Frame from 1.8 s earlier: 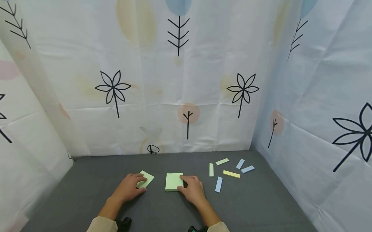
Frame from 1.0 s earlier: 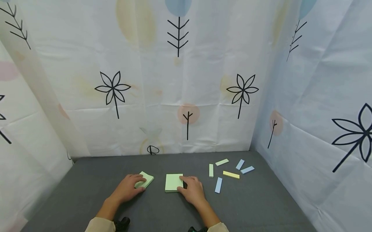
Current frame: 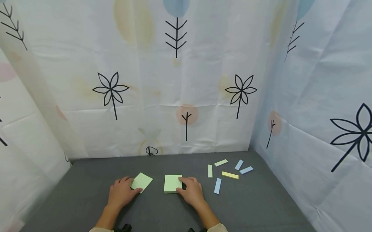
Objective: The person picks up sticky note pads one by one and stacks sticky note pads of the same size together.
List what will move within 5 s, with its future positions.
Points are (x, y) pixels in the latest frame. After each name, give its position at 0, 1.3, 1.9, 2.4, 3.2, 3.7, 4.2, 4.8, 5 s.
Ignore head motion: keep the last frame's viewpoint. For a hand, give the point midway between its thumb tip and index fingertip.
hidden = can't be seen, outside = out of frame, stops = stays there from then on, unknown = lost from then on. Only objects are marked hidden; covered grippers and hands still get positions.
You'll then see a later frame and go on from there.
square light green sticky note pad: (141, 182) (149, 183) (160, 184) (165, 184) (169, 183) (171, 182) stops
left hand: (135, 186) (141, 181) (152, 181) (156, 179) (161, 178) (163, 178) (163, 181) stops

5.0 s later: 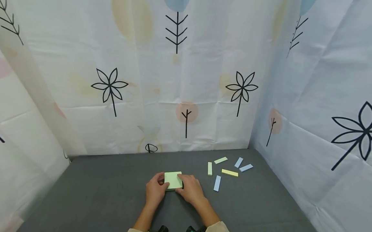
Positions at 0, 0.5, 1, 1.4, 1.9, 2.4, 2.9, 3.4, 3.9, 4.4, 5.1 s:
left hand: (165, 179) (165, 180) (165, 182) (165, 183) (166, 184) (166, 184) (166, 184) (165, 184) (166, 184) (166, 186) (166, 187)
right hand: (176, 184) (177, 186) (176, 187) (177, 187) (177, 188) (184, 185) (206, 181) (216, 185) (215, 187) (214, 186) (210, 188)

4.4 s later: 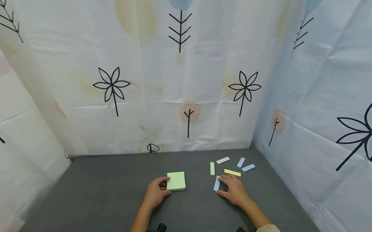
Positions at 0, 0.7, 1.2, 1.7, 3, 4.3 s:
narrow blue sticky note pad: (217, 183) (214, 184) (211, 183) (210, 182) (210, 182) (207, 185)
right hand: (217, 186) (213, 188) (210, 186) (209, 187) stops

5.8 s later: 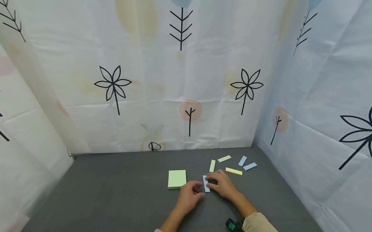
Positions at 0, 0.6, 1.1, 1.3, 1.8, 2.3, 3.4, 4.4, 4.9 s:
right hand: (206, 183) (208, 181) (212, 174) (213, 171) (213, 169) (213, 170) (212, 168) (213, 165) (212, 165)

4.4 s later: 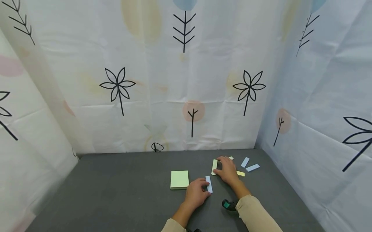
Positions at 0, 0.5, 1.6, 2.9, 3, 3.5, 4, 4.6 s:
narrow light green sticky note pad: (214, 167) (213, 169) (211, 175) (209, 181) stops
right hand: (215, 166) (214, 165) (212, 172) (208, 176) stops

